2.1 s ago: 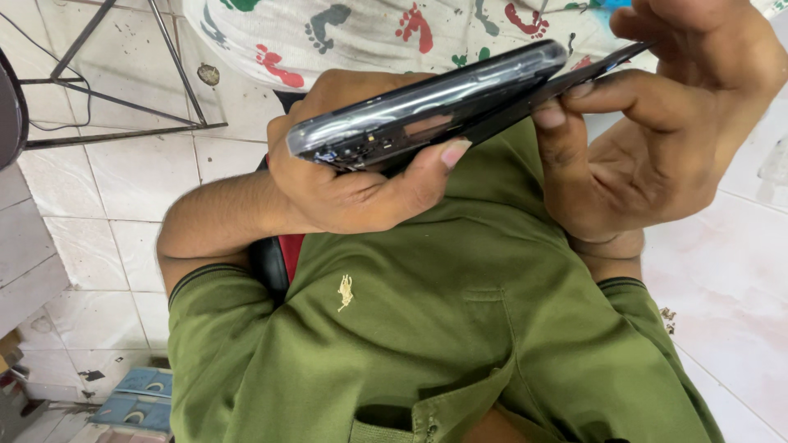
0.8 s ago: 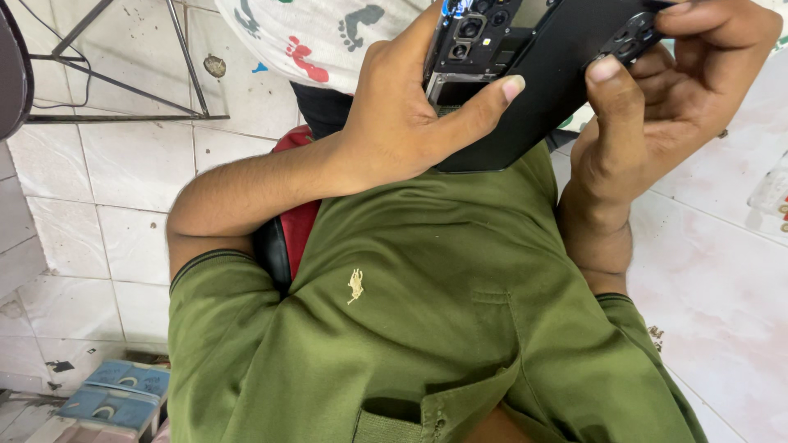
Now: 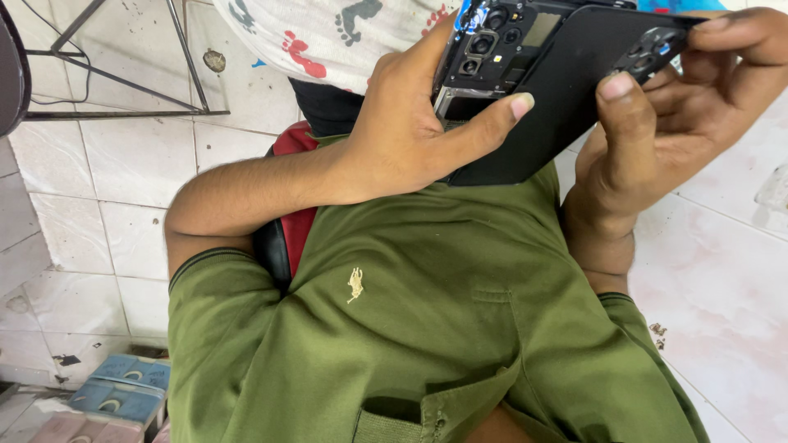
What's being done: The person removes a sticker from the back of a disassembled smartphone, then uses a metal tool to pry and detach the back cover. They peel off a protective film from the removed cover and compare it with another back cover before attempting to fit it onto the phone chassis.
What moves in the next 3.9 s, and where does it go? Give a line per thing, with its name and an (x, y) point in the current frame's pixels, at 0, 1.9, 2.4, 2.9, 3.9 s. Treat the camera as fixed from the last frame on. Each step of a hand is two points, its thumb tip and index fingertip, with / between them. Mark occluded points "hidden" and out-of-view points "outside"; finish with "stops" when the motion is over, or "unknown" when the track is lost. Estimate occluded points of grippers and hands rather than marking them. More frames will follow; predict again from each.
opened smartphone chassis: (490, 76) (369, 31) (350, 26) (346, 33) (339, 35)
plain black phone back cover: (560, 96) (451, 28) (425, 41) (424, 37) (414, 40)
phone back cover with dotted white sticker: hidden hidden (544, 5) (503, 207) (492, 172)
left hand: (518, 106)/(506, 25) outside outside outside outside

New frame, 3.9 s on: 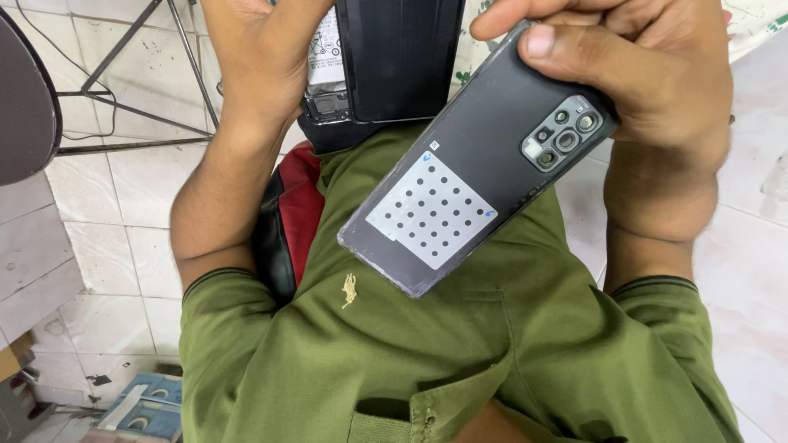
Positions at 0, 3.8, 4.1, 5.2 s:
opened smartphone chassis: (325, 43) (352, 37) (375, 51) (392, 71)
plain black phone back cover: (398, 43) (392, 65) (419, 75) (423, 108)
phone back cover with dotted white sticker: (480, 166) (533, 70) stops
left hand: outside outside/(402, 3) (427, 36)/(434, 5) (440, 94)/(446, 53)
right hand: (541, 38)/(508, 26) outside outside (512, 89)/(474, 64)

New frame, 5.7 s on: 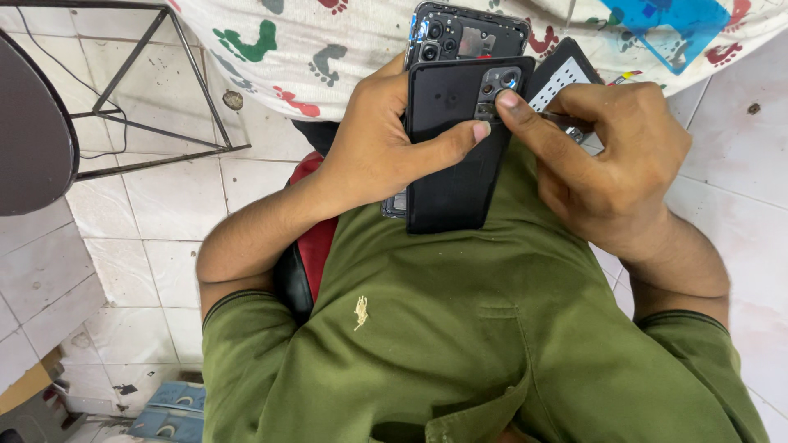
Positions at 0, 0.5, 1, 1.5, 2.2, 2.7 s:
opened smartphone chassis: (433, 105) (436, 107) (443, 116) (447, 122) (452, 124) (448, 129)
plain black phone back cover: (461, 145) (464, 148) (463, 163) (462, 176) (465, 174) (472, 166)
thin metal pry tool: (557, 118) (561, 120) (554, 137) (546, 141) (558, 137) (578, 119)
left hand: (480, 128)/(481, 90) (481, 132)/(482, 98) (482, 147)/(482, 112) (479, 158)/(469, 143) (481, 161)/(479, 138) (492, 148)/(496, 115)
right hand: (559, 126)/(510, 106) (560, 122)/(513, 102) (555, 132)/(507, 119) (542, 139)/(505, 136) (552, 136)/(517, 136) (606, 128)/(547, 125)

